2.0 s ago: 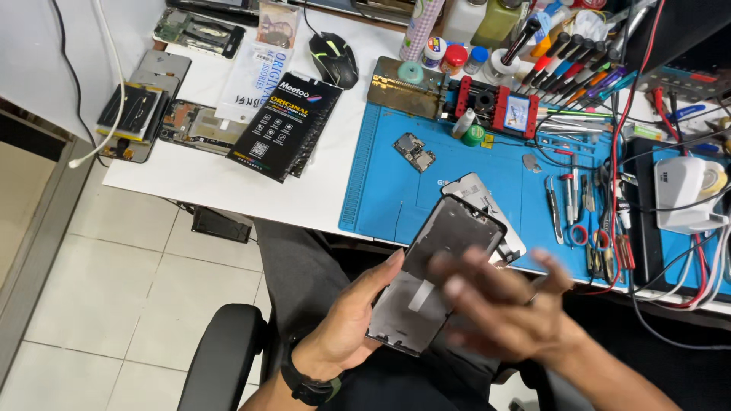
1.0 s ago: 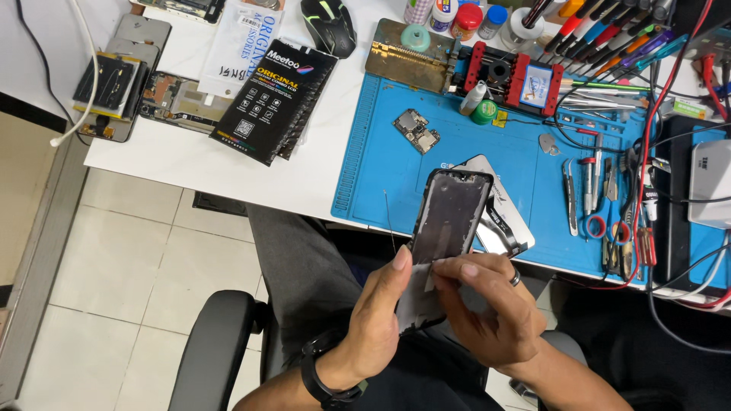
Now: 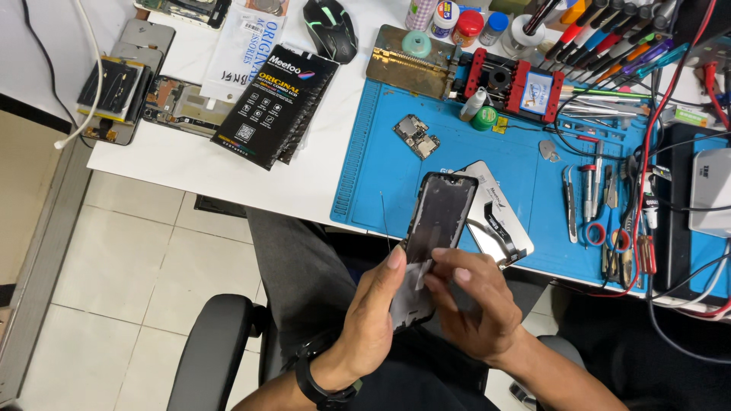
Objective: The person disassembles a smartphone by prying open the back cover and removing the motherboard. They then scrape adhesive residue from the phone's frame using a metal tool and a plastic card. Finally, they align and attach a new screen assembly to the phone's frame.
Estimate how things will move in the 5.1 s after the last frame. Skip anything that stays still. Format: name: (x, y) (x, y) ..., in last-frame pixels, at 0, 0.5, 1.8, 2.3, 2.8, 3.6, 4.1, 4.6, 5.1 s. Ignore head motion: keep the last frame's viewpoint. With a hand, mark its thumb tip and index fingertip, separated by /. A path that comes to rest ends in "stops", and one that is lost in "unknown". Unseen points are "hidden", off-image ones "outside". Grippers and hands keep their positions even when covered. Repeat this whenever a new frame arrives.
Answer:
black and grey phone frame: (432, 248) (433, 251) (424, 248) (412, 246) (405, 240) (404, 239) (392, 308) (390, 334) (396, 335)
white adhesive backing strip: (423, 276) (423, 281) (419, 278) (412, 273) (406, 268) (405, 269) hidden hidden hidden
left hand: (399, 258)/(449, 253) (403, 261)/(450, 252) (387, 262)/(446, 262) (366, 257)/(434, 245) (365, 266)/(423, 238) (365, 265)/(431, 257) (378, 399)/(408, 278) outside/(405, 292) outside/(409, 292)
right hand: (434, 284)/(461, 283) (432, 285)/(451, 282) (435, 288)/(460, 288) (434, 296)/(464, 293) (415, 304)/(445, 289) (427, 316)/(470, 300) (421, 341)/(494, 343) (417, 346)/(483, 349) (415, 348)/(474, 341)

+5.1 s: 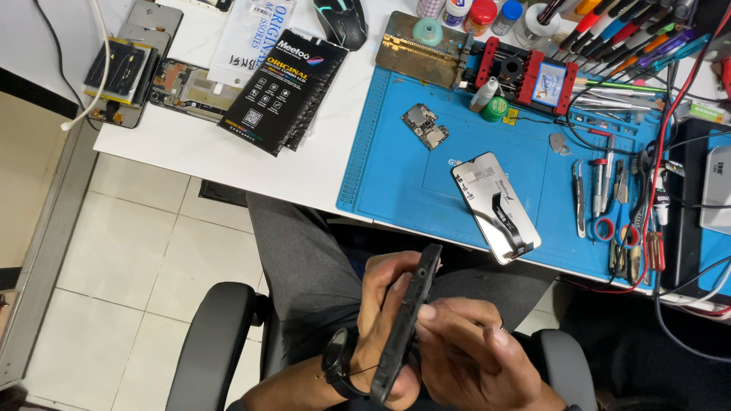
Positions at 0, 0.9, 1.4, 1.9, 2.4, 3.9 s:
black and grey phone frame: (407, 322) (412, 328) (390, 275) (423, 220) (426, 194) (484, 237)
white adhesive backing strip: hidden hidden (416, 298) (433, 243) (433, 225) (484, 271)
blue and red scissors: (614, 216) (614, 216) (614, 216) (612, 216) (610, 216) (601, 239)
left hand: (389, 400)/(420, 279) (396, 403)/(412, 283) (385, 338)/(404, 248) (382, 231)/(441, 201) (379, 200)/(455, 174) (421, 237)/(521, 239)
right hand: (423, 337)/(486, 330) (427, 351)/(441, 321) (502, 313)/(564, 315) (606, 195)/(612, 189) (608, 186)/(640, 182) (505, 380)/(520, 365)

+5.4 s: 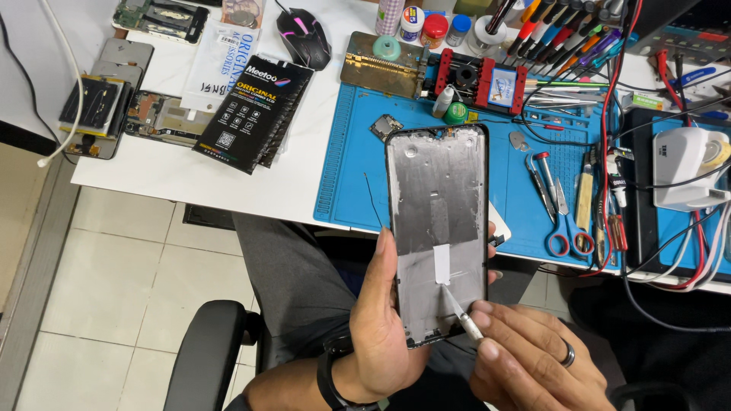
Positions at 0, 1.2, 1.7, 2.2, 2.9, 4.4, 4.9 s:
black and grey phone frame: (440, 232) (409, 252) outside outside (233, 183) (515, 255) (519, 266)
silver craft knife: (468, 325) (527, 391) (351, 284) hidden hidden (629, 308) (630, 323)
white adhesive backing strip: (442, 264) (464, 255) (308, 254) hidden hidden hidden hidden
left hand: (380, 241)/(477, 242) (359, 268)/(441, 252) outside outside/(9, 282) (186, 209)/(260, 160) (441, 278)/(459, 247) (440, 285)/(461, 256)
right hand: (477, 357)/(482, 347) (486, 325)/(487, 305) (326, 273)/(314, 264) (256, 152)/(248, 146) (326, 298)/(331, 291) (592, 310)/(576, 299) (585, 329)/(570, 315)

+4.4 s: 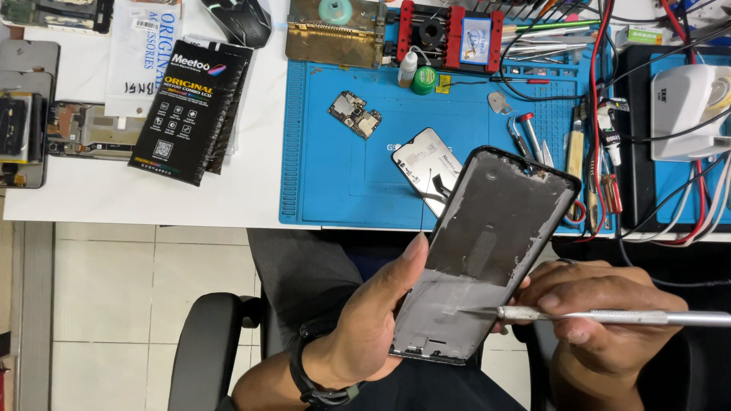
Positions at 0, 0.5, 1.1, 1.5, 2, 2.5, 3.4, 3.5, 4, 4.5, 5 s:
black and grey phone frame: (483, 256) (490, 265) (466, 283) (460, 289) (456, 289) (456, 286) (461, 287) (460, 290) (460, 291) (463, 295) (432, 250)
silver craft knife: (605, 316) (606, 336) (586, 366) (558, 351) (556, 355) (561, 345) (564, 337) (564, 337) (566, 341) (579, 350) (534, 359)
left hand: (405, 289)/(423, 250) (406, 294)/(428, 258) (421, 256)/(460, 258) (420, 264)/(459, 264) (422, 260)/(473, 300) (422, 255)/(469, 314) (426, 257)/(470, 309) (427, 258)/(474, 304) (428, 258)/(475, 306) (421, 271)/(465, 294) (365, 295)/(391, 318)
right hand: (564, 324)/(550, 304) (556, 346)/(543, 324) (532, 373)/(504, 358) (492, 366)/(475, 360) (487, 361)/(468, 362) (501, 365)/(475, 350) (497, 349)/(487, 343) (499, 349)/(489, 345) (492, 346)/(487, 349) (531, 368)/(516, 360) (443, 339)/(477, 358)

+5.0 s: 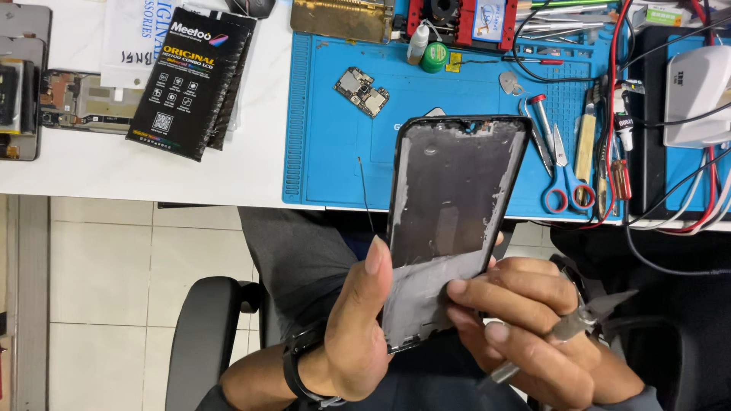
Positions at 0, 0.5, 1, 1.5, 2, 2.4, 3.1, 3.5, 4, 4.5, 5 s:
black and grey phone frame: (448, 228) (446, 233) (455, 239) (377, 215) (392, 235) (382, 209) (396, 194) (402, 198) (396, 197) (392, 195) (398, 203)
silver craft knife: (556, 337) (516, 363) (547, 370) (605, 371) (482, 364) (539, 363) (521, 323) (501, 319) (483, 323) (490, 316) (499, 335)
left hand: (378, 272)/(403, 297) (377, 246)/(472, 255) (385, 255)/(454, 301) (312, 237)/(418, 210) (321, 272)/(440, 256) (323, 238)/(429, 217) (339, 232)/(402, 195) (358, 251)/(392, 241) (349, 237)/(419, 218) (342, 242)/(410, 209) (348, 255)/(418, 226)
right hand: (459, 317)/(497, 335) (465, 349)/(466, 341) (451, 316)/(493, 360) (486, 354)/(564, 376) (413, 354)/(447, 356) (436, 336)/(484, 363) (444, 294)/(491, 319) (423, 269)/(470, 311) (414, 284)/(451, 309) (425, 267)/(467, 309) (423, 277)/(466, 321)

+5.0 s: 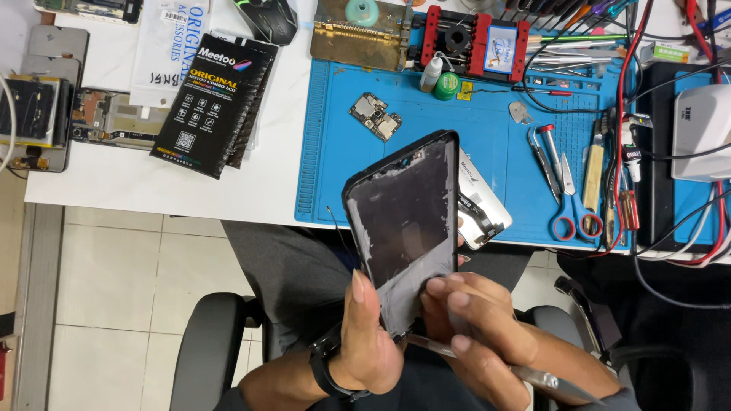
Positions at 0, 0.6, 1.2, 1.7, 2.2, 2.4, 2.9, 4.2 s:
black and grey phone frame: (405, 231) (409, 229) (402, 229) (401, 228) (376, 221) (360, 229) (345, 250) (348, 252)
silver craft knife: (503, 368) (504, 366) (493, 365) (504, 363) (572, 347) (469, 359) (443, 356) (430, 356)
left hand: (355, 280)/(425, 253) (361, 280)/(426, 255) (354, 278)/(420, 252) (349, 276)/(427, 250) (322, 265)/(419, 213) (314, 290)/(412, 235) (305, 336)/(398, 235) (310, 340)/(393, 234)
right hand: (428, 305)/(470, 351) (435, 309)/(473, 352) (429, 310)/(468, 355) (433, 306)/(475, 352) (591, 377)/(540, 355) (465, 368)/(476, 344) (440, 366)/(449, 332) (415, 365)/(425, 336)

